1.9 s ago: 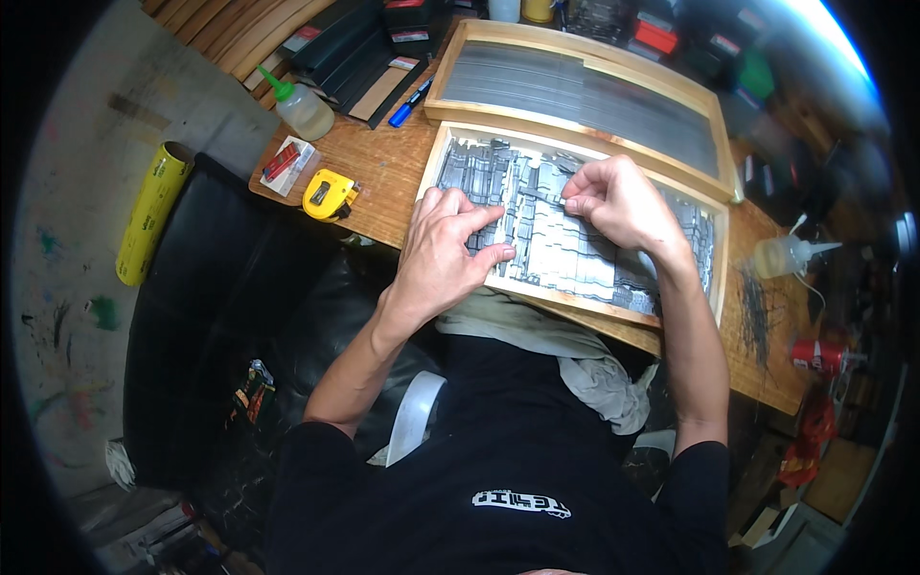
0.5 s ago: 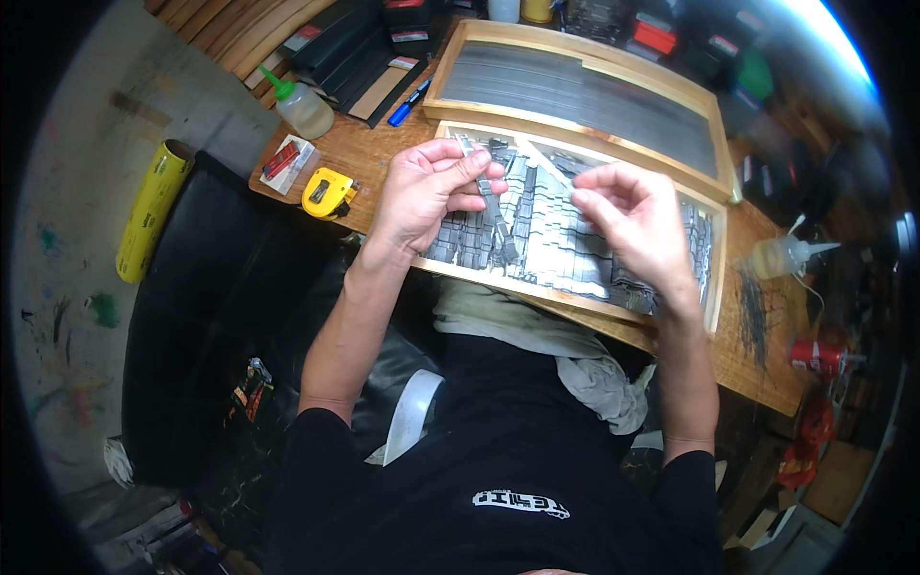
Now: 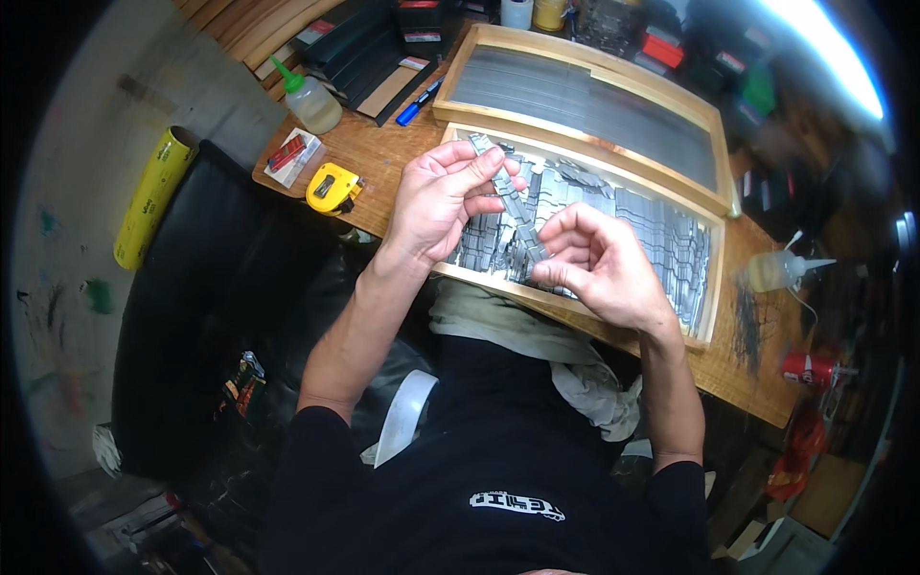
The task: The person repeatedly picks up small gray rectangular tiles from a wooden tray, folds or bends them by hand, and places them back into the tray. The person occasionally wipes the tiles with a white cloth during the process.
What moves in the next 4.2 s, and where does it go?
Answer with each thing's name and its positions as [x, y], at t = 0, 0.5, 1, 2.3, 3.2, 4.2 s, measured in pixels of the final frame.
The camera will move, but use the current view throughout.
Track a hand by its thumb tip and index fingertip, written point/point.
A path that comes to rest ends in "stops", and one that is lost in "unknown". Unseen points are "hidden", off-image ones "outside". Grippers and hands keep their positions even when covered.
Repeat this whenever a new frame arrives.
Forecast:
bundle of thin gray strips: [509, 197] [505, 179] [436, 156] [475, 202] [434, 208] [491, 310]
left hand: [496, 153]/[504, 156] [492, 146]/[498, 141] [416, 129]/[435, 125] [469, 163]/[480, 156] [436, 167]/[453, 162] [477, 285]/[493, 269]
right hand: [538, 259]/[535, 246] [531, 257]/[531, 245] [529, 204]/[538, 211] [498, 221]/[509, 230] [531, 209]/[528, 201] [527, 391]/[519, 368]

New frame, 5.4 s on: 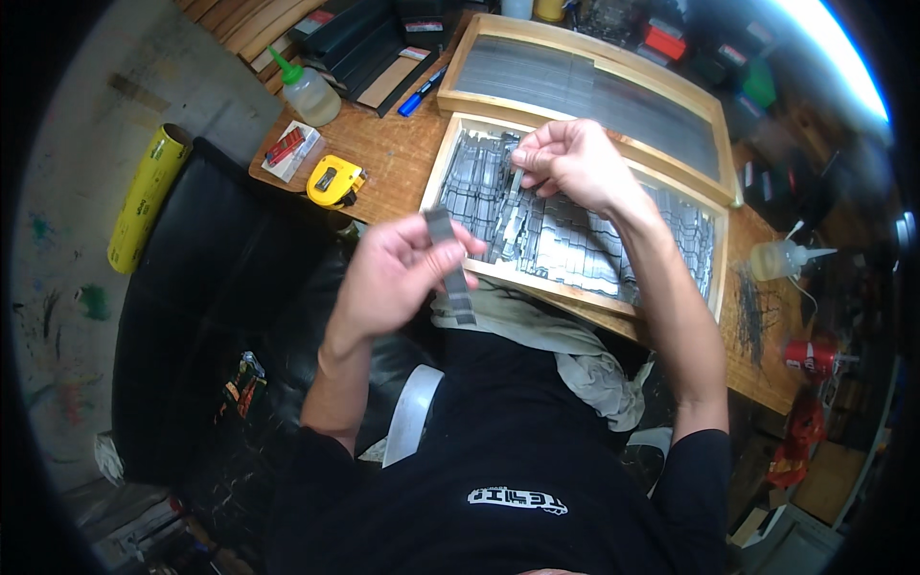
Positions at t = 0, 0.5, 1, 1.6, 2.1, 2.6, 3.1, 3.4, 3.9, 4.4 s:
bundle of thin gray strips: [451, 267] [490, 252] [466, 280] [461, 277] [499, 296] [558, 372] [602, 389] [601, 379] [595, 392] [595, 401]
left hand: [461, 245]/[472, 238] [496, 218]/[512, 216] [472, 291]/[478, 278] [471, 277]/[477, 266] [507, 266]/[524, 260] [565, 358]/[574, 343] [619, 372]/[620, 371] [619, 368]/[618, 366] [610, 382]/[616, 359] [607, 395]/[615, 364]
right hand: [515, 153]/[521, 156] [492, 189]/[502, 195] [537, 146]/[526, 139] [495, 157]/[505, 156] [514, 240]/[517, 233] [575, 442]/[574, 421] [566, 447]/[575, 431] [566, 434]/[574, 421] [693, 437]/[679, 410] [722, 410]/[695, 379]

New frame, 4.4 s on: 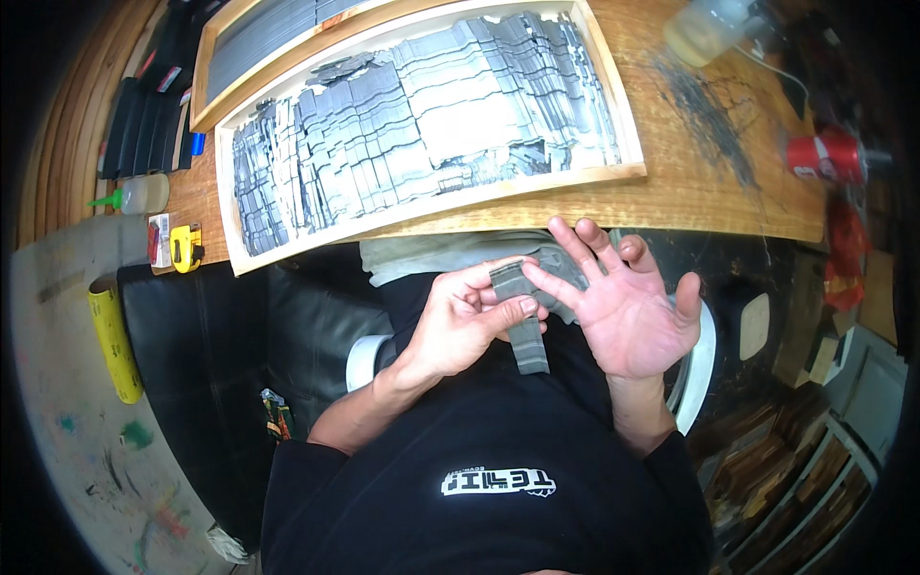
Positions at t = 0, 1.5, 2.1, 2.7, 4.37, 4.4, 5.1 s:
bundle of thin gray strips: [520, 318] [530, 332] [531, 332] [530, 331] [531, 298] [532, 300] [543, 296]
white cloth: [553, 267] [553, 267] [553, 267] [553, 267] [560, 291] stops
left hand: [530, 306]/[535, 259] [537, 312]/[550, 281] [540, 311]/[552, 279] [540, 310]/[551, 284] [543, 306]/[545, 296] [544, 309]/[547, 298] [543, 306]/[552, 300]
right hand: [705, 285]/[631, 255] [704, 262]/[620, 257] [699, 261]/[615, 259] [691, 264]/[614, 259] [573, 291]/[587, 269] [554, 298]/[570, 272] [537, 291]/[529, 275]

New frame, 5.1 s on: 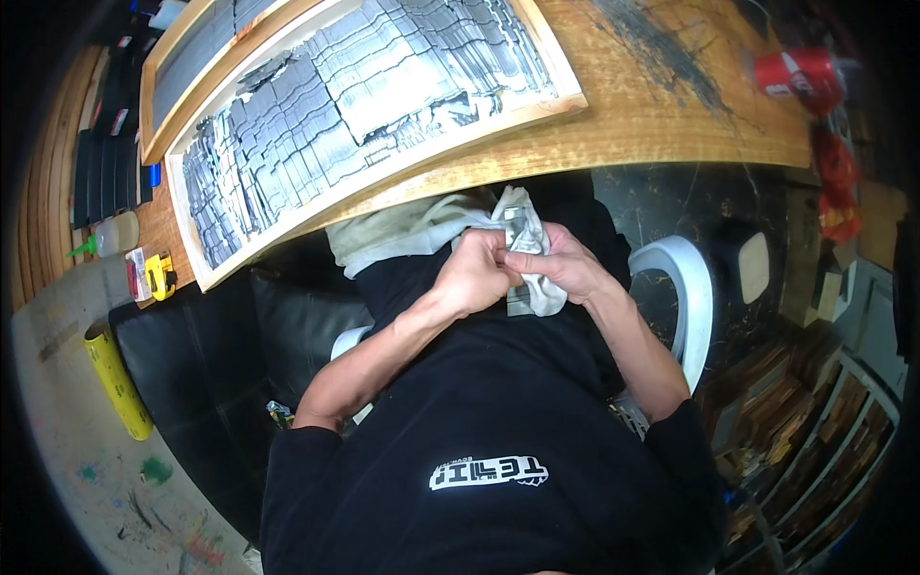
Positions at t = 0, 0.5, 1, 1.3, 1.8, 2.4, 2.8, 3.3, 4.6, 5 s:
bundle of thin gray strips: [516, 262] [509, 254] [515, 260] [510, 273] [522, 282] [508, 260] [476, 237] [474, 244] [471, 216] [479, 216]
white cloth: [532, 256] [534, 258] [520, 248] [530, 222] [528, 221] [538, 218] [537, 214] [537, 214] [520, 253] [527, 278]
left hand: [519, 271]/[526, 265] [517, 266]/[519, 260] [518, 271]/[524, 263] [519, 281]/[523, 271] [530, 288]/[531, 276] [519, 273]/[519, 256] [483, 223]/[482, 202] [451, 202]/[471, 185] [484, 212]/[496, 210] [490, 208]/[497, 209]
right hand: [508, 257]/[498, 242] [538, 211]/[503, 227] [499, 243]/[501, 238] [532, 177]/[522, 191] [529, 179]/[525, 196] [546, 177]/[551, 171] [518, 293]/[529, 264] [492, 296]/[480, 289] [503, 243]/[526, 220] [511, 266]/[507, 256]

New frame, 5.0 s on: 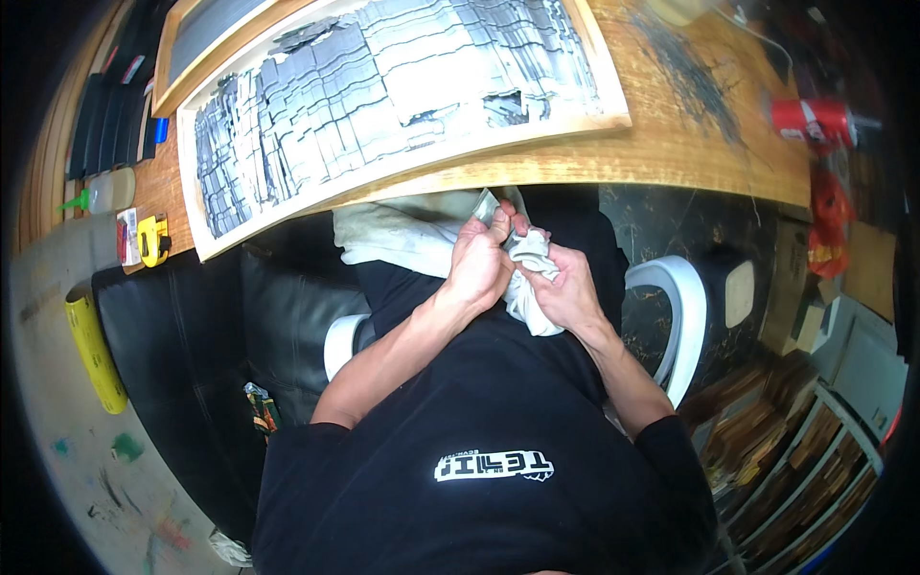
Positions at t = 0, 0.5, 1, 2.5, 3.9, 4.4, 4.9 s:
bundle of thin gray strips: [493, 214] [489, 220] [495, 236] [651, 270] [510, 258] [534, 226] [522, 202]
white cloth: [532, 280] [528, 280] [542, 293] [565, 270] [449, 231] stops
left hand: [505, 208]/[511, 209] [486, 204]/[498, 204] [475, 201]/[485, 201] [556, 299]/[580, 292] [522, 240]/[529, 231] [538, 246]/[557, 224] [537, 236]/[547, 220]
right hand: [517, 268]/[514, 257] [517, 249]/[521, 257] [560, 273]/[543, 251] [642, 375]/[653, 359] [499, 346]/[496, 327] [546, 280]/[562, 219] [528, 190]/[533, 186]

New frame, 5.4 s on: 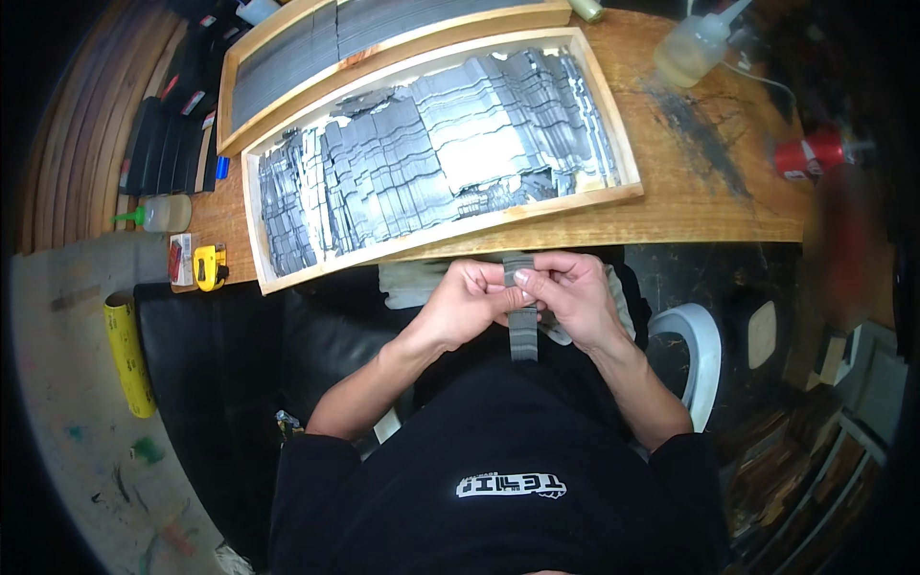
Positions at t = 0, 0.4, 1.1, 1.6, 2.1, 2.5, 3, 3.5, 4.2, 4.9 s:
bundle of thin gray strips: [520, 306] [491, 321] [492, 330] [493, 327] [495, 308] [559, 272] [539, 286] [512, 312] [517, 316] [522, 316]
left hand: [530, 296]/[539, 288] [502, 326]/[506, 315] [499, 339]/[506, 318] [504, 334]/[507, 316] [505, 312]/[511, 294] [559, 277]/[576, 247] [545, 298]/[556, 271] [522, 291]/[529, 290] [528, 296]/[535, 292] [533, 292]/[544, 292]
right hand: [519, 279]/[512, 275] [486, 323]/[484, 312] [492, 336]/[492, 323] [497, 331]/[496, 320] [691, 193]/[690, 183] [589, 268]/[591, 257] [532, 292]/[533, 274] [538, 338]/[528, 322] [689, 384]/[577, 498] [538, 276]/[531, 280]

